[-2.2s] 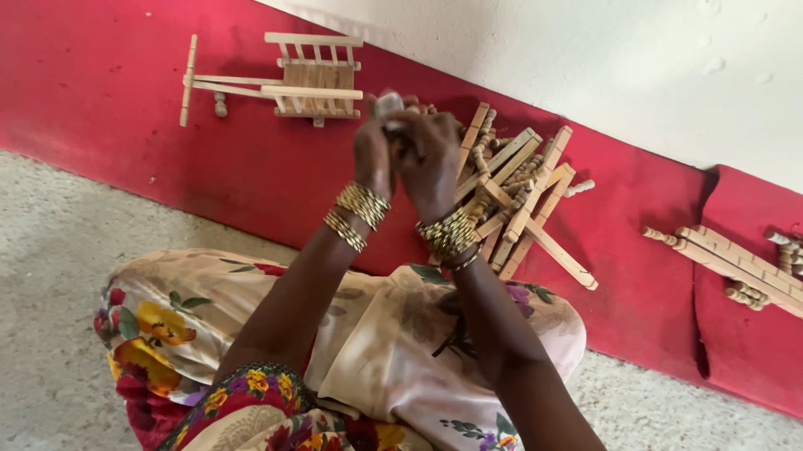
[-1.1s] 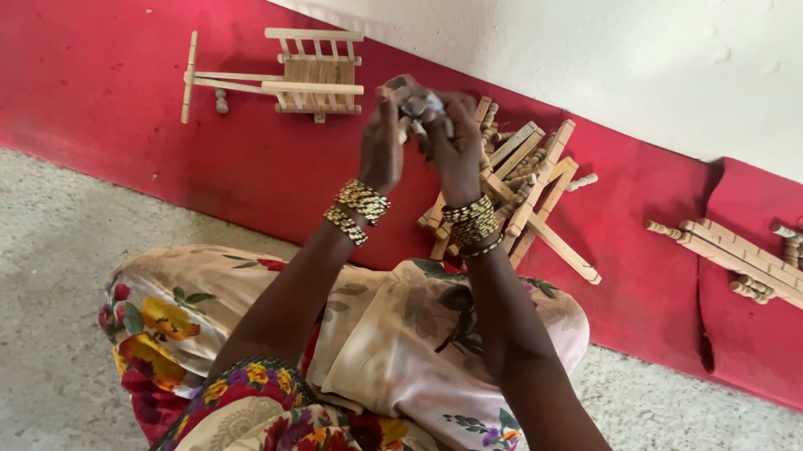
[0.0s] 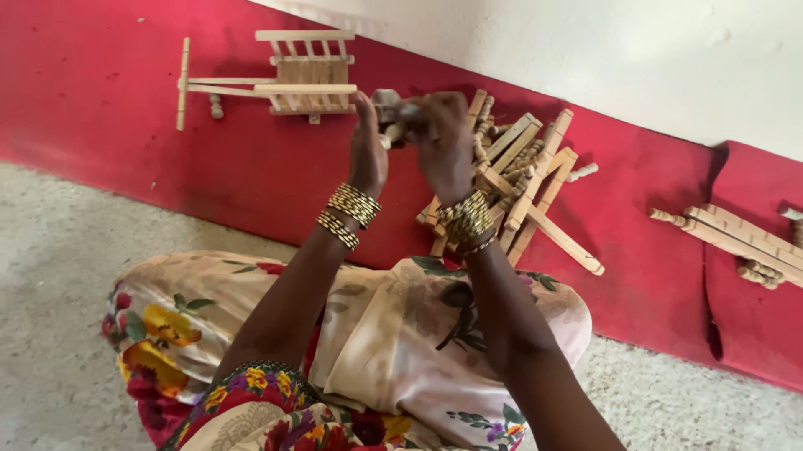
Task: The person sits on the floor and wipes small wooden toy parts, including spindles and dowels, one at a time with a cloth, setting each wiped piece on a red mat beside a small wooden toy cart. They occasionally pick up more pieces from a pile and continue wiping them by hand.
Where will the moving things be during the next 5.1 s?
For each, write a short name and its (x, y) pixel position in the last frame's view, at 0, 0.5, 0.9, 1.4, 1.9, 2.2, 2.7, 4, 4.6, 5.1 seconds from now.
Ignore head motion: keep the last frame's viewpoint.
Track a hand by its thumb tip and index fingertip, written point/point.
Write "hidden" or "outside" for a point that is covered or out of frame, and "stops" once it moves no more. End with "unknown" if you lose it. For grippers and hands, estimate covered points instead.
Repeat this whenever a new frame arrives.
white-grey wiping cloth: (389, 108) (467, 142) (440, 107) (411, 140) (417, 145) (418, 146) (431, 130) (404, 145) (425, 140) (428, 127)
small turned wooden spindle: hidden (425, 118) (425, 118) (411, 127) (399, 124) (401, 129) (405, 138) (406, 118) (412, 119) (425, 106)
left hand: (354, 108)/(373, 99) (462, 130)/(479, 144) (419, 119)/(435, 134) (376, 120)/(393, 132) (384, 119)/(406, 120) (389, 123)/(414, 129) (395, 116)/(418, 113) (347, 102)/(404, 108) (374, 86)/(415, 101) (404, 101)/(425, 105)
right hand: (404, 120)/(400, 102) (478, 144)/(472, 134) (440, 116)/(433, 104) (400, 134)/(401, 130) (423, 158)/(416, 145) (425, 138)/(424, 126) (421, 127)/(440, 95) (405, 135)/(406, 128) (425, 135)/(425, 114) (423, 132)/(429, 117)

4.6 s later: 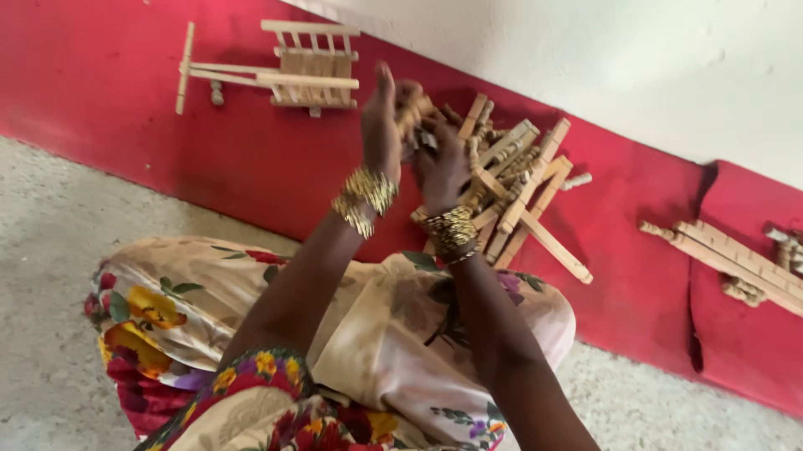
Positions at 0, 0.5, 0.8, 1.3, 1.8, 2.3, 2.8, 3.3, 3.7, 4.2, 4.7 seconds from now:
white-grey wiping cloth: (424, 138) (427, 125) (425, 128) (437, 119) (425, 129) (433, 128) (420, 148) (440, 123) (417, 133) (412, 131) (422, 122)
small turned wooden spindle: (412, 115) (426, 105) (422, 105) (414, 134) (407, 135) (406, 114) (415, 116) (413, 109) (412, 103) (415, 106) (407, 149)
left hand: (376, 80)/(416, 98) (405, 98)/(426, 104) (406, 95)/(433, 108) (397, 104)/(421, 118) (376, 104)/(422, 116) (370, 96)/(413, 93) (372, 92)/(420, 104) (414, 111)/(429, 110) (402, 104)/(422, 107) (394, 108)/(421, 106) (400, 114)/(422, 116)
right hand: (424, 133)/(425, 112) (422, 129)/(429, 115) (425, 129)/(427, 114) (432, 120)/(437, 106) (426, 125)/(429, 114) (432, 127)/(437, 115) (424, 138)/(415, 121) (430, 128)/(440, 112) (416, 132)/(424, 115) (409, 125)/(418, 109) (433, 125)/(435, 107)

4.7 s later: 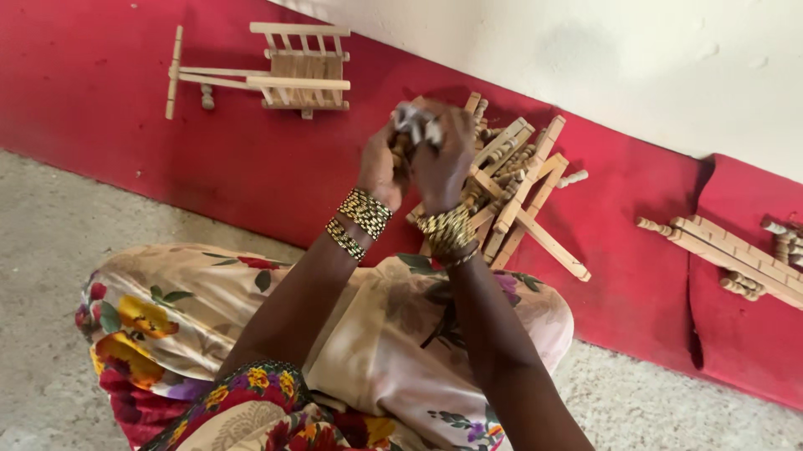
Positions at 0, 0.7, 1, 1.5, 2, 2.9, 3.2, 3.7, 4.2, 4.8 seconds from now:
white-grey wiping cloth: (414, 123) (468, 124) (492, 128) (419, 120) (404, 130) (407, 124) (432, 106) (429, 121) (434, 122) (448, 113)
small turned wooden spindle: (427, 108) (427, 108) (427, 108) (424, 101) (405, 116) (413, 121) (416, 123) (417, 93) (415, 115) (428, 135)
left hand: (391, 115)/(414, 117) (459, 137)/(468, 141) (478, 145)/(486, 138) (406, 118)/(414, 110) (384, 130)/(391, 133) (380, 96)/(411, 110) (390, 77)/(421, 102) (387, 69)/(429, 82) (380, 71)/(426, 104) (417, 95)/(436, 111)
right hand: (425, 126)/(427, 108) (466, 126)/(476, 119) (493, 126)/(501, 119) (415, 110)/(424, 95) (391, 132)/(397, 122) (390, 137)/(397, 116) (427, 110)/(428, 96) (421, 109)/(423, 99) (427, 118)/(427, 110) (455, 108)/(456, 98)

